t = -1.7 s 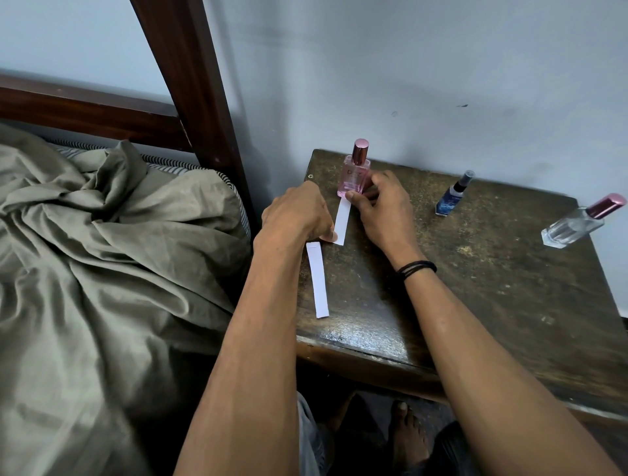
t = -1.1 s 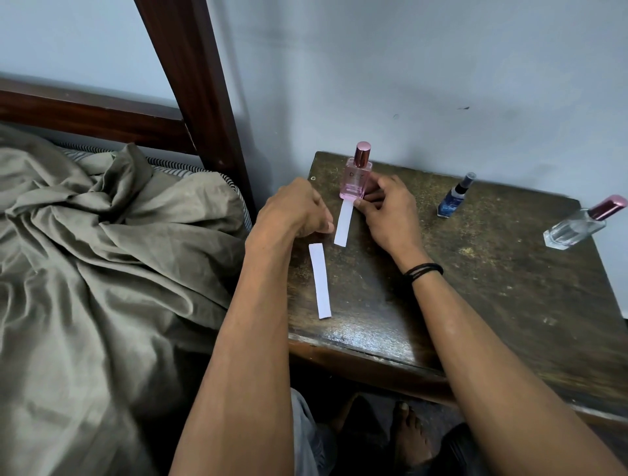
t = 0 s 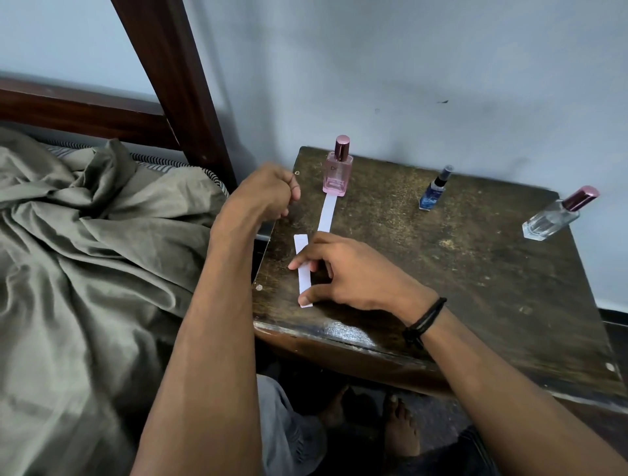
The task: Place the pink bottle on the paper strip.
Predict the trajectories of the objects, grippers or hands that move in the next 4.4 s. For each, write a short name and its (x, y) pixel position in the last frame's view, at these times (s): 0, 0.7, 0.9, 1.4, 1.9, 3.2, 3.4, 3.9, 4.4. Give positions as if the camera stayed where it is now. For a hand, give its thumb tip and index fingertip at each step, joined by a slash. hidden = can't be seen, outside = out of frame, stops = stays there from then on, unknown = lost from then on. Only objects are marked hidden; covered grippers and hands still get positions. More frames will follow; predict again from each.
white paper strip: (304, 272) (303, 268) (306, 268) (322, 227) (328, 225) (377, 196) (378, 200) (387, 258) (401, 270)
white paper strip: hidden hidden hidden (317, 269) (300, 270) (297, 262) (302, 277) stops
left hand: (272, 196)/(295, 201) (283, 228)/(306, 224) (280, 238)/(306, 228) (307, 247)/(312, 235) (311, 241)/(310, 236) (301, 237)/(306, 228) (307, 216)/(302, 221) (361, 242)/(360, 235) (367, 254)/(367, 242)
right hand: (294, 302)/(289, 266) (304, 274)/(290, 253) (307, 257)/(296, 247) (327, 231)/(320, 218) (321, 230)/(321, 212) (379, 196)/(383, 179) (381, 201)/(381, 183) (402, 263)/(391, 264) (402, 279)/(406, 272)

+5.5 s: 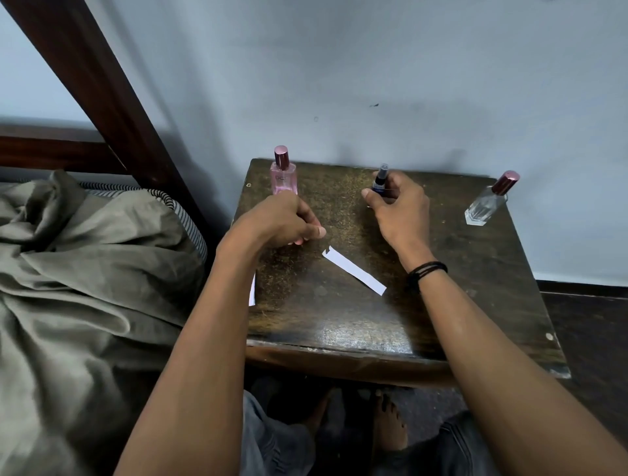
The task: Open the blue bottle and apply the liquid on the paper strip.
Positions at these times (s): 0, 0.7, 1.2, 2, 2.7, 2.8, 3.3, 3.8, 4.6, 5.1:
white paper strip: (355, 271) (355, 271) (355, 271) (355, 271) (355, 271) (355, 271) (355, 271) (355, 271) (350, 266) (346, 260)
small blue spray bottle: (380, 184) (360, 196) (352, 205) (366, 204) (385, 209) (386, 210) (397, 242) (403, 255) (401, 258) (394, 262)
small clear bottle cap: (384, 170) (344, 177) hidden hidden hidden hidden (309, 250) stops
left hand: (323, 231)/(318, 235) (341, 181)/(341, 180) (331, 192)/(334, 184) (346, 183)/(347, 172) (322, 220)/(322, 215) (319, 231)/(320, 226) (315, 264)/(320, 248) (326, 250)/(315, 241) (330, 237)/(333, 233) (327, 230)/(332, 226)
right hand: (364, 191)/(372, 181) (343, 200)/(345, 179) (335, 208)/(339, 198) (345, 203)/(348, 195) (378, 196)/(371, 183) (381, 197)/(373, 177) (384, 219)/(371, 201) (385, 235)/(380, 218) (382, 236)/(368, 223) (381, 241)/(363, 231)

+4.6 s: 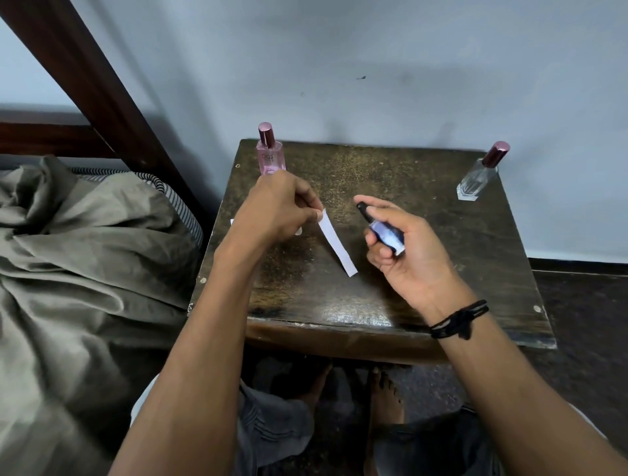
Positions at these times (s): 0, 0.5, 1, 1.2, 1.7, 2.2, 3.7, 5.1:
white paper strip: (338, 243) (333, 237) (330, 233) (330, 234) (329, 234) (329, 236) (325, 238) (325, 240)
small blue spray bottle: (384, 232) (379, 237) (353, 241) (351, 241) (348, 244) (348, 247) (348, 259) (365, 233)
right hand: (368, 212)/(354, 199) (368, 217)/(350, 208) (341, 237)/(331, 227) (341, 236)/(332, 226) (337, 240)/(333, 229) (335, 243)/(336, 235) (336, 254)/(338, 247) (365, 220)/(353, 208)

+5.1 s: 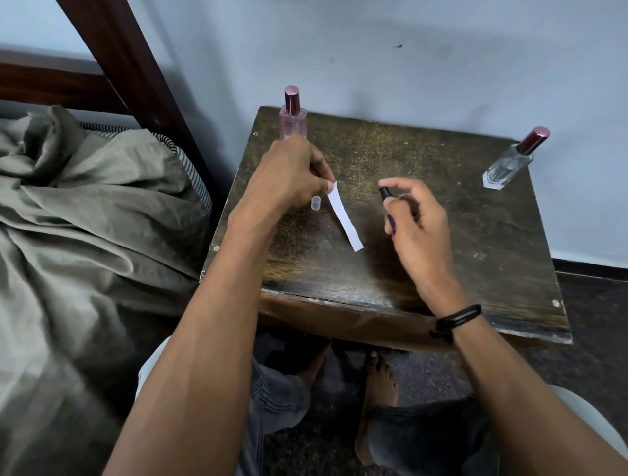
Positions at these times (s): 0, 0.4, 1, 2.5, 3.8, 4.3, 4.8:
white paper strip: (344, 217) (348, 227) (345, 226) (354, 198) (402, 166) (401, 169) (408, 164)
small blue spray bottle: (390, 212) (389, 213) (382, 220) (401, 203) (427, 182) stops
left hand: (329, 186)/(332, 183) (333, 193)/(340, 190) (332, 192)/(337, 190) (342, 159)/(349, 156) (367, 146)/(374, 143) (370, 158)/(375, 152) (366, 148)/(371, 144)
right hand: (391, 199)/(379, 184) (365, 213)/(370, 187) (352, 234)/(362, 197) (388, 188)/(395, 163) (420, 162)/(431, 155) stops

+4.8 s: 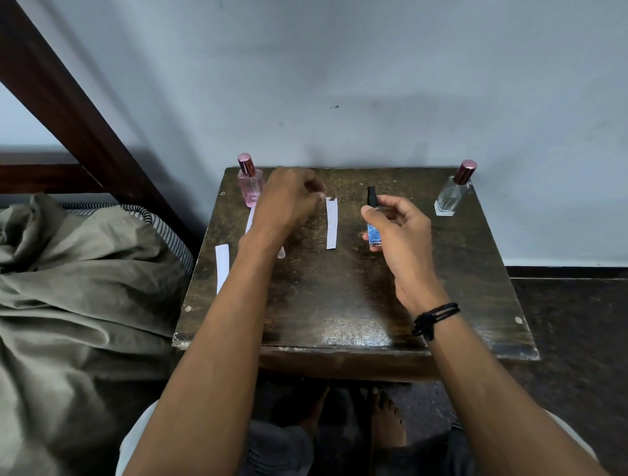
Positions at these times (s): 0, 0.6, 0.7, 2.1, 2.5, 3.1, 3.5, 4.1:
small blue spray bottle: (374, 223) (359, 230) (354, 234) (344, 239) (346, 236) (334, 225) (334, 220) (311, 241)
small clear bottle cap: (282, 253) hidden hidden hidden (320, 226) (325, 207) (342, 209) (317, 221)
left hand: (320, 195)/(324, 192) (289, 255)/(295, 244) (290, 245)/(295, 233) (317, 235)/(320, 223) (319, 229)/(321, 221) (325, 206)/(322, 191) (289, 184)/(292, 193) (309, 243)/(312, 225)
right hand: (366, 205)/(372, 197) (350, 213)/(355, 207) (343, 218)/(348, 210) (328, 241)/(332, 226) (330, 237)/(333, 223) (322, 236)/(328, 217) (319, 226)/(331, 208) (300, 242)/(316, 229)

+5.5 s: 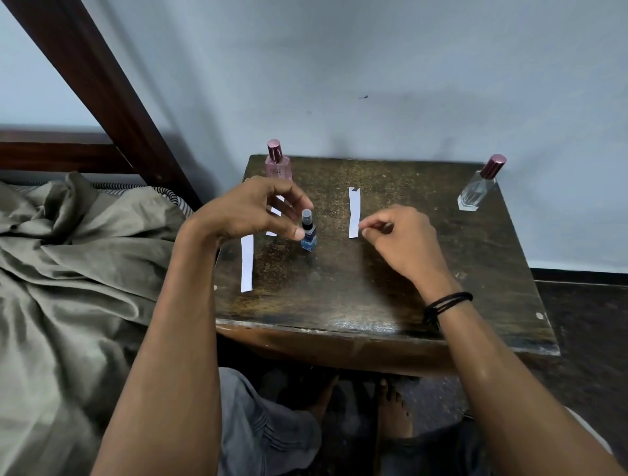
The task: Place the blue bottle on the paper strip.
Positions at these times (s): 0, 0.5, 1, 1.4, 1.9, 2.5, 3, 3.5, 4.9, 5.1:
small blue spray bottle: (308, 234) (309, 234) (311, 230) (310, 230) (310, 230) (321, 222) (357, 191) (363, 174) (360, 177) (358, 177)
small clear bottle cap: (307, 216) (307, 215) (309, 213) (308, 213) (308, 212) (321, 203) (361, 171) (372, 155) (363, 158) (361, 157)
left hand: (302, 237)/(309, 212) (306, 242)/(316, 216) (311, 241)/(319, 224) (308, 245)/(315, 226) (307, 225)/(311, 193) (319, 230)/(323, 214) (342, 202)/(346, 179) (354, 225)/(346, 214) (356, 229)/(351, 202) (356, 237)/(350, 201)
right hand: (365, 228)/(358, 224) (366, 235)/(352, 236) (367, 233)/(356, 232) (367, 234)/(356, 231) (381, 226)/(369, 225) (370, 227)/(362, 218) (354, 203)/(355, 191) (362, 183)/(362, 169) stops

